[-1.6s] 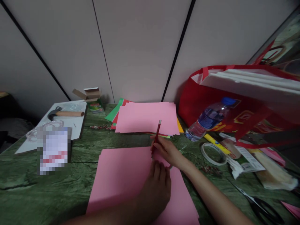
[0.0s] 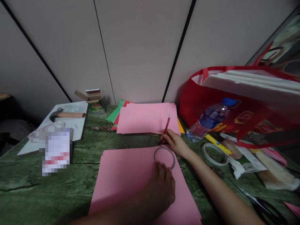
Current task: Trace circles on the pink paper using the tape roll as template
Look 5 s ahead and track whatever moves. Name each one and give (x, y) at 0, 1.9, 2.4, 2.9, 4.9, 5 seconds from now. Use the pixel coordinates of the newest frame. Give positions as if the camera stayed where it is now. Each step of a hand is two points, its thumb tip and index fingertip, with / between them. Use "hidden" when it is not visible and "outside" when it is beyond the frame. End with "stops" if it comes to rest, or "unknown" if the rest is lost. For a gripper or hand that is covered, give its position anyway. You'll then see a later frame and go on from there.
red pencil: (165, 130) (186, 147) (201, 178) (200, 214) (196, 205) (197, 199)
left hand: (172, 184)/(171, 172) (166, 161)/(167, 160) (161, 163)/(169, 159) (159, 166)/(169, 159) (165, 158)/(166, 160) unknown
right hand: (163, 134)/(160, 133) (183, 147)/(184, 144) (187, 169)/(186, 169) (182, 196)/(176, 194) (183, 197)/(175, 193) (184, 193)/(177, 189)

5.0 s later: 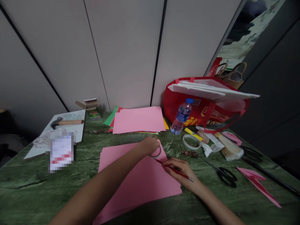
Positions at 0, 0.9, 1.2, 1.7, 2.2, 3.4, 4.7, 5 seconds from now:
red pencil: (175, 170) (184, 180) (182, 185) (182, 183) (183, 184) (172, 145) (177, 145) (175, 147)
thin tape roll: (155, 149) (155, 149) (155, 149) (157, 161) (160, 173) stops
right hand: (167, 168)/(162, 167) (172, 185)/(170, 174) (170, 194)/(171, 178) (169, 192)/(171, 176) (170, 192)/(174, 180) (169, 144)/(166, 145) (173, 146)/(170, 148) (171, 148)/(167, 149)

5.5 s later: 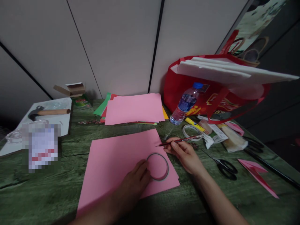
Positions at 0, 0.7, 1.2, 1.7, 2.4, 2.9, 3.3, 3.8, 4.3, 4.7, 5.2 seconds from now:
red pencil: (177, 141) (172, 144) (167, 144) (155, 142) (149, 142) (159, 138) (171, 142) (182, 148) (176, 145) (181, 149) (191, 166)
left hand: (145, 181)/(152, 173) (146, 180)/(152, 174) (148, 187)/(153, 178) (152, 186)/(152, 185) (152, 185)/(152, 186) (152, 186)/(152, 187) (151, 185)/(151, 187) (150, 180)/(149, 182) (152, 175)/(160, 165) (156, 174)/(162, 169) (158, 172)/(160, 171)
right hand: (172, 144)/(167, 143) (165, 145)/(162, 145) (162, 145)/(159, 145) (151, 144)/(148, 140) (147, 145)/(143, 139) (156, 140)/(153, 137) (167, 144)/(165, 143) (177, 148)/(177, 147) (172, 145)/(171, 145) (176, 150)/(175, 150) (185, 167)/(182, 166)

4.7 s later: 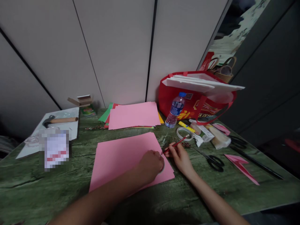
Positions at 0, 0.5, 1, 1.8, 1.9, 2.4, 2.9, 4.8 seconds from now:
red pencil: (174, 146) (182, 159) (189, 169) (180, 196) (178, 196) (170, 199) (185, 190) (146, 137)
left hand: (154, 167)/(159, 164) (156, 166)/(158, 165) (156, 163)/(158, 164) (158, 163)/(159, 164) (157, 164)/(159, 163) (158, 164)/(159, 164) (159, 163)/(158, 164) (164, 174)/(165, 163)
right hand: (170, 146)/(169, 147) (177, 160)/(176, 161) (180, 171)/(177, 170) (171, 190)/(164, 189) (169, 191)/(162, 189) (164, 191)/(154, 187) (174, 186)/(168, 186) (145, 139)/(143, 140)

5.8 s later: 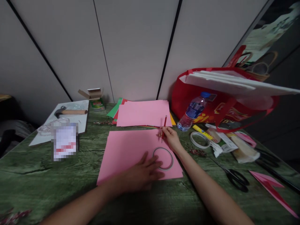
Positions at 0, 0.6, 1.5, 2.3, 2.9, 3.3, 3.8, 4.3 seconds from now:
red pencil: (164, 129) (163, 132) (166, 128) (165, 130) (143, 126) (148, 122) (143, 128) (139, 133)
thin tape roll: (163, 158) (152, 155) (141, 157) stops
left hand: (152, 185)/(163, 177) (143, 163)/(151, 165) (124, 164)/(129, 154) (130, 171)/(138, 167) (130, 173)/(139, 167) (137, 171)/(148, 164) (144, 170)/(152, 160) (144, 171)/(153, 158)
right hand: (163, 127)/(161, 129) (165, 128)/(162, 131) (167, 127)/(165, 129) (165, 128)/(163, 130) (140, 128)/(141, 128) (144, 125)/(146, 124) (142, 131)/(141, 126) (137, 135)/(136, 131)

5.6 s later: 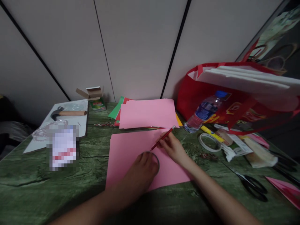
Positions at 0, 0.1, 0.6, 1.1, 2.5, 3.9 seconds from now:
red pencil: (161, 140) (163, 141) (180, 159) (182, 191) (161, 207) (183, 191)
left hand: (149, 171)/(156, 164) (149, 171)/(157, 163) (151, 167)/(155, 168) (152, 169)/(157, 170) (152, 170)/(157, 167) (151, 170)/(158, 167)
right hand: (159, 140)/(161, 139) (161, 141)/(162, 141) (174, 159)/(172, 159) (174, 185)/(169, 182) (158, 203)/(148, 201) (176, 190)/(172, 192)

